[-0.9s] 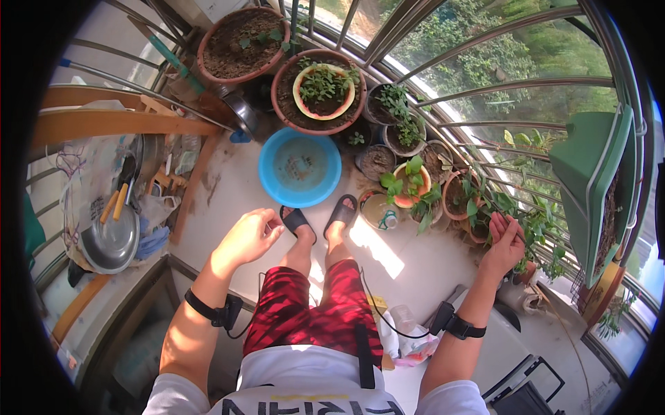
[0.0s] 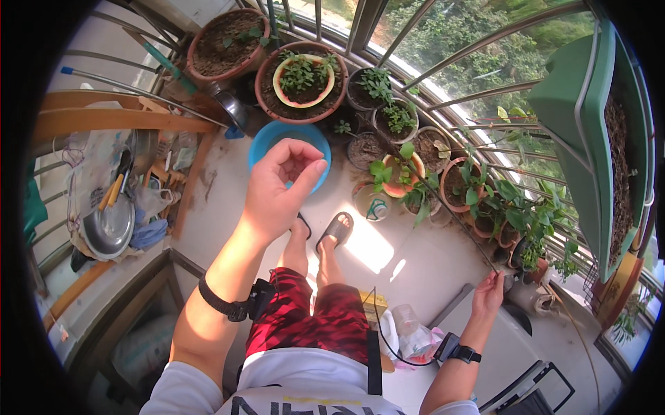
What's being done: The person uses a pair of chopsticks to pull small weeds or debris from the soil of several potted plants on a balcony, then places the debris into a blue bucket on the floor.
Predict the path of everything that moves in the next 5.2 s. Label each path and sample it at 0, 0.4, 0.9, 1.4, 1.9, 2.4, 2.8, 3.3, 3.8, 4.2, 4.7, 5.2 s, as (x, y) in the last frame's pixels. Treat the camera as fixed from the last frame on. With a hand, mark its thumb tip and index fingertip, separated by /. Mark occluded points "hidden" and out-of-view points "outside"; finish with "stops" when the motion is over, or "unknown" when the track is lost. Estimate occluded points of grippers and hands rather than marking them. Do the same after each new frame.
long thin dark chopsticks: (451, 215) (430, 206) (427, 206) (441, 209) (472, 194) (455, 157) (437, 129) (436, 104) (426, 61) (390, 44) (414, 57) (452, 141)
left hand: (322, 166)/(318, 158) (330, 183)/(331, 165) (326, 194)/(317, 187) (330, 200)/(320, 198) (300, 210)/(293, 211) (270, 209)/(265, 212) (257, 205)/(253, 210) (250, 205)/(247, 210) (244, 203)/(241, 208) (242, 201)/(239, 206) (237, 202)/(235, 207) (245, 202)/(243, 208)
right hand: (504, 273)/(499, 272) (499, 271)/(493, 271) (494, 268)/(488, 270) (493, 265)/(486, 263) (488, 201)/(478, 194) (458, 154)/(452, 149) (416, 124)/(413, 118) (423, 98)/(418, 99) (410, 57)/(411, 63) (374, 39)/(380, 47) (393, 57)/(395, 65) (453, 132)/(448, 132)

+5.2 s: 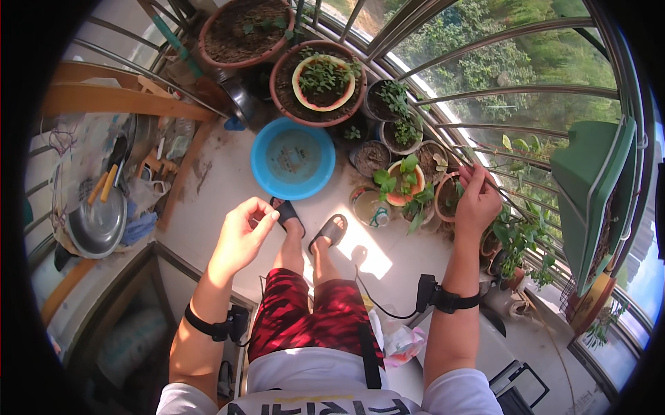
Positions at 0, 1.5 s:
left hand: (276, 213)/(271, 219) (296, 220)/(290, 224)

